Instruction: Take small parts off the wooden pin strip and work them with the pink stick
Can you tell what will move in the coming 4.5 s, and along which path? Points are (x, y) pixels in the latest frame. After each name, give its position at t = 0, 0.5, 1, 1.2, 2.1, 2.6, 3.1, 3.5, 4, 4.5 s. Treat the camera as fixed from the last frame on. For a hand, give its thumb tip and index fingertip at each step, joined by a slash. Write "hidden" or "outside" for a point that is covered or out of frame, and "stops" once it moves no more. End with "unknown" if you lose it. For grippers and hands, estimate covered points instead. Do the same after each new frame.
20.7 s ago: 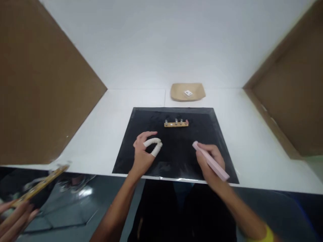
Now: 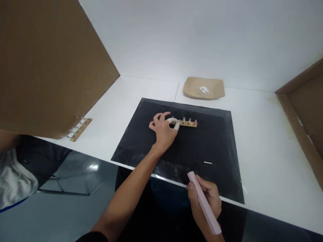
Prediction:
pink stick: (204, 203) (203, 201) (200, 201) (200, 200) (198, 200) (205, 201) (224, 199) (221, 195) (219, 195) (218, 194)
left hand: (175, 123)/(176, 123) (177, 121)/(178, 120) (177, 122)/(178, 120) (177, 121)/(178, 120) (178, 126)/(178, 115) (172, 130)/(170, 115) (174, 126)/(176, 118) (176, 127)/(176, 122) (175, 129)/(179, 117) (170, 128)/(172, 119)
right hand: (190, 183)/(195, 178) (190, 182)/(193, 178) (188, 183)/(192, 179) (188, 183)/(191, 178) (186, 183)/(190, 178) (191, 183)/(194, 178) (208, 176)/(213, 174) (206, 175)/(212, 173) (204, 178)/(210, 175) (204, 179)/(209, 174)

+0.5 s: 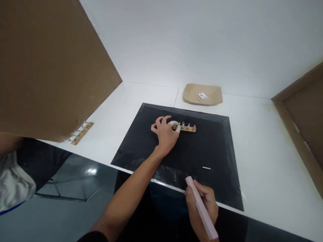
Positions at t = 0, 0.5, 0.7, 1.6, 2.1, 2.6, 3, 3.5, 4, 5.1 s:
pink stick: (202, 208) (199, 207) (198, 206) (197, 206) (203, 207) (223, 205) (220, 201) (218, 202) stops
left hand: (176, 126)/(177, 125) (177, 126)/(178, 125) (177, 126)/(178, 124) (177, 131)/(178, 120) (171, 135)/(170, 120) (174, 131)/(176, 123) (175, 131)/(176, 127) (175, 133)/(178, 122) (170, 133)/(172, 123) (170, 132)/(172, 122)
right hand: (189, 187)/(192, 183) (187, 188)/(190, 184) (187, 188)/(190, 184) (185, 188)/(188, 183) (190, 189)/(193, 184) (207, 182)/(212, 179) (205, 180)/(211, 179) (203, 184)/(209, 180) stops

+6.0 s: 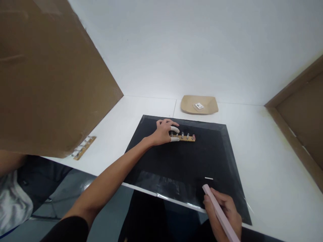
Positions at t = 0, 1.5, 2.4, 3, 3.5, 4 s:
pink stick: (221, 214) (215, 213) (215, 214) (214, 213) (213, 207) (211, 203)
small clear-gray part: (183, 134) (183, 135) (170, 146) (162, 154) (168, 157) hidden
left hand: (179, 140)/(177, 134) (182, 140)/(181, 137) (180, 141)/(181, 141) (162, 157)/(162, 155) (163, 162)/(162, 154) unknown
right hand: (206, 196)/(209, 190) (204, 195)/(206, 190) (202, 196)/(205, 190) (201, 200)/(205, 188) (200, 196)/(205, 185) (199, 194)/(205, 183)

